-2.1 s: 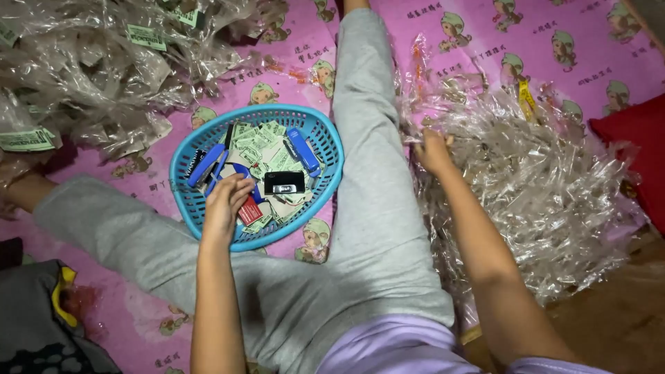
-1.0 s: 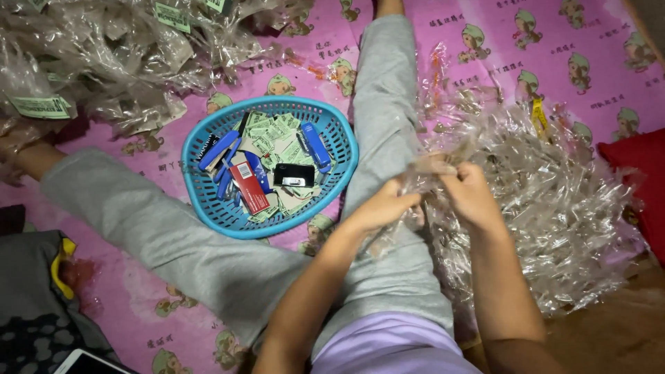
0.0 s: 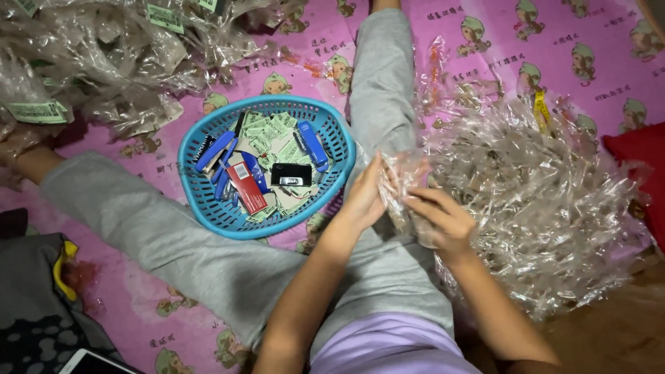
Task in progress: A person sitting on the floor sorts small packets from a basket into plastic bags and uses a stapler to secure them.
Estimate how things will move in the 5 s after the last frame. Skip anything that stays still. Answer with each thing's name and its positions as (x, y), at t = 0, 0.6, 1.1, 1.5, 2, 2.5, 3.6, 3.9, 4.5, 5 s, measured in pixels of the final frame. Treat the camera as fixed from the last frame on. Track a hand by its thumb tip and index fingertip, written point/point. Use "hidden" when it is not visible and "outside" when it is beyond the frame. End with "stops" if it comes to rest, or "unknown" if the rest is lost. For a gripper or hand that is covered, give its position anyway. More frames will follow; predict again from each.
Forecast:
bunch of clear plastic packets: (403, 192) (392, 192) (409, 191) (404, 197) (406, 204) (401, 204) (406, 198) (406, 206) (398, 229) (313, 196)
left hand: (380, 152)/(396, 160) (404, 167)/(409, 167) (422, 178)/(431, 178) (404, 168)/(418, 160) (416, 185)/(424, 196) (404, 173)/(412, 203) (412, 181)/(416, 174) (393, 175)/(422, 177) (396, 212)/(412, 244) (308, 163)/(319, 152)
right hand: (415, 222)/(408, 200) (432, 181)/(449, 156) (449, 172)/(465, 147) (432, 159)/(447, 153) (413, 170)/(429, 167) (410, 188)/(424, 183) (412, 183)/(427, 178) (420, 178)/(436, 166) (408, 182)/(420, 176) (292, 143)/(304, 135)

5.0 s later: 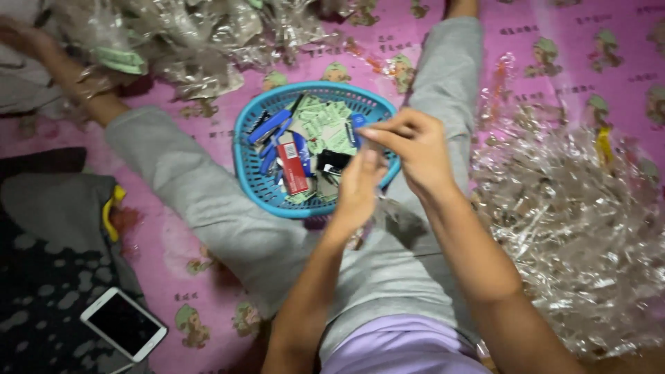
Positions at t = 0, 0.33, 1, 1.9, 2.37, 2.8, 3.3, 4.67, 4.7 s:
bunch of clear plastic packets: (369, 187) (281, 206) (250, 180) (273, 186) (286, 184) (275, 188) (276, 190) (307, 193) (305, 193)
green paper label: hidden hidden hidden (316, 140) (327, 146) (332, 140) (321, 147) (337, 144) (334, 144)
left hand: (369, 154)/(380, 146) (262, 156)/(279, 167) (246, 155)/(259, 160) (284, 152)/(302, 160) (312, 160)/(328, 167) (324, 153)/(328, 157) (314, 157)/(321, 160) (336, 163)/(340, 166) (332, 163)/(336, 164)
right hand: (362, 131)/(375, 126) (337, 134)/(327, 123) (349, 148)/(338, 132) (322, 143)/(321, 127) (312, 153)/(329, 148) (327, 137)/(342, 136) (353, 142)/(370, 125) (368, 85)/(365, 106) (363, 89)/(366, 107)

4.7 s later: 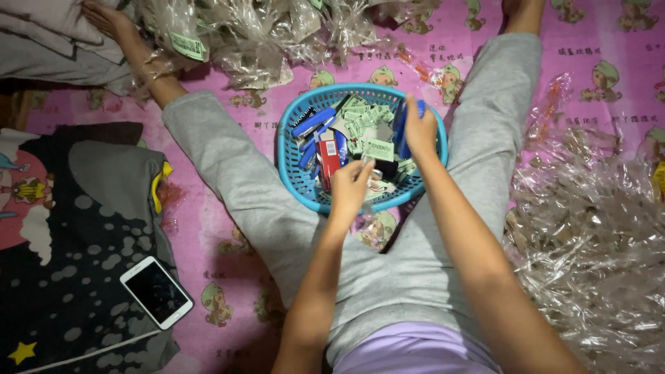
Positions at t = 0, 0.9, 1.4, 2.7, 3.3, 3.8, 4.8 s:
bunch of clear plastic packets: (365, 192) (344, 195) (346, 195) (353, 172) (376, 173) stops
green paper label: (378, 149) (358, 151) (356, 149) (348, 122) stops
blue stapler: (406, 127) (406, 137) (406, 142) stops
black stapler with white sticker: (386, 169) (375, 132) (378, 148) (394, 165) stops
bunch of clear plastic packets: hidden hidden hidden hidden (592, 205) (549, 222) (536, 216)
left hand: (372, 167)/(375, 168) (348, 158)/(341, 152) (353, 159)/(349, 153) (334, 136)/(330, 130) (410, 163)/(396, 135) (555, 240)/(540, 246) (545, 238)/(534, 237)
right hand: (411, 97)/(410, 116) (384, 143)/(375, 115) (370, 155)/(375, 138) (508, 207)/(528, 167) (646, 179)/(634, 164) (607, 192)/(598, 191) (571, 207)/(582, 200)

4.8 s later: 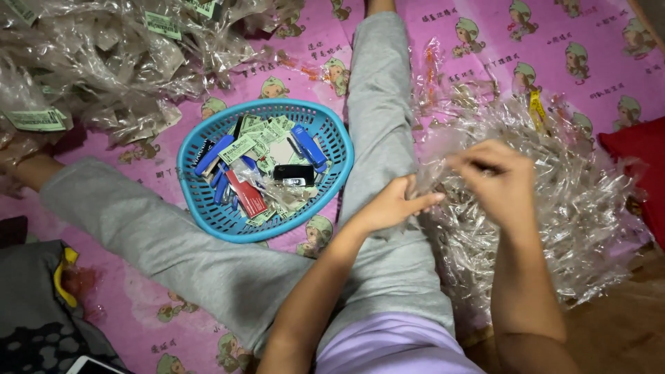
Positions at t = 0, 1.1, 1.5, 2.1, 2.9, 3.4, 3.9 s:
bunch of clear plastic packets: (428, 182) (400, 188) (385, 173) (403, 182) (410, 180) (399, 188) (404, 189)
left hand: (441, 198)/(434, 201) (413, 181)/(417, 197) (381, 148)/(402, 149) (419, 172)/(423, 169) (412, 175)/(425, 172) (401, 161)/(406, 162) (398, 168)/(400, 172)
right hand: (451, 165)/(456, 156) (599, 104)/(600, 109) (398, 215)/(396, 211) (417, 148)/(432, 125) (432, 136)/(446, 142) (413, 168)/(427, 163) (404, 155)/(415, 152)

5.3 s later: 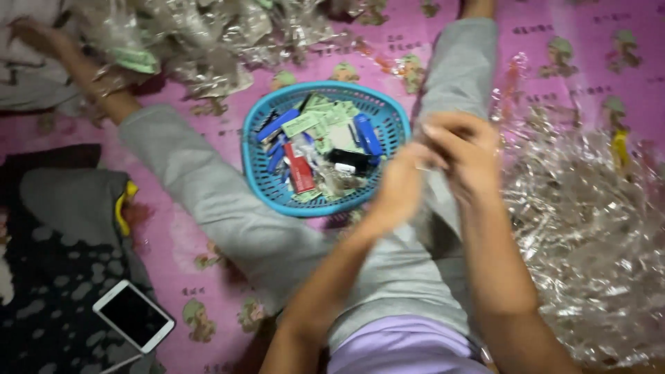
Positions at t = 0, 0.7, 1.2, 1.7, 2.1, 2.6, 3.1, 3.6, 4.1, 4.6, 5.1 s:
blue stapler: (367, 136) hidden hidden hidden hidden (364, 123) (354, 114) (362, 117) (362, 122) (371, 138) (371, 138)
bunch of clear plastic packets: (428, 177) (243, 208) (306, 173) (298, 176) (306, 169) (312, 172) (331, 165) (341, 170) (316, 167) (308, 160) (307, 164)
green paper label: hidden hidden (293, 124) (300, 116) (311, 121) (313, 135) (333, 136) (340, 144) (308, 134) (275, 127) (270, 130)
left hand: (415, 158)/(434, 160) (227, 150)/(236, 162) (309, 143)/(305, 134) (307, 146)/(310, 142) (313, 137)/(312, 143) (316, 146)/(316, 152) (336, 148)/(336, 143) (345, 153)/(344, 153) (314, 164)/(311, 162) (291, 159)/(259, 148) (332, 161)/(313, 139)
right hand: (427, 120)/(436, 118) (308, 135)/(308, 123) (299, 135)/(309, 127) (305, 116)/(321, 109) (314, 124)/(331, 103) (362, 134)/(378, 125) (364, 85)/(350, 101) (379, 87)/(363, 106) (351, 129)/(366, 117) (503, 198)/(540, 163) outside/(645, 192)

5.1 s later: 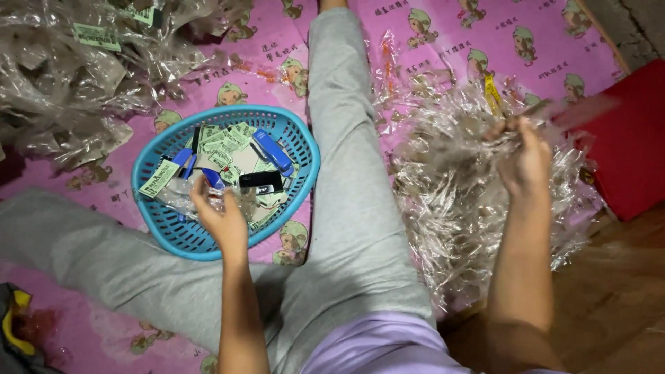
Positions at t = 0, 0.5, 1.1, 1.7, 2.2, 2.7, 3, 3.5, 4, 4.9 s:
bunch of clear plastic packets: (499, 140) (393, 172) (377, 193) (345, 202) (345, 199) (343, 203) (347, 204) (353, 198) (354, 204) (340, 207)
left hand: (232, 190)/(203, 175) (410, 208)/(406, 168) (403, 222)/(385, 228) (366, 188)/(375, 204) (353, 174)/(350, 161) (342, 164)/(343, 155) (351, 166)/(359, 165) (354, 176)/(360, 168) (354, 183)/(361, 181) (336, 183)/(354, 203)
right hand: (520, 117)/(505, 129) (367, 163)/(365, 173) (371, 205)/(369, 189) (483, 71)/(497, 71) (360, 229)/(360, 196) (432, 149)/(435, 145) (400, 199)/(398, 180) (357, 147)/(364, 124) (347, 167)/(353, 152) (336, 200)/(339, 186)

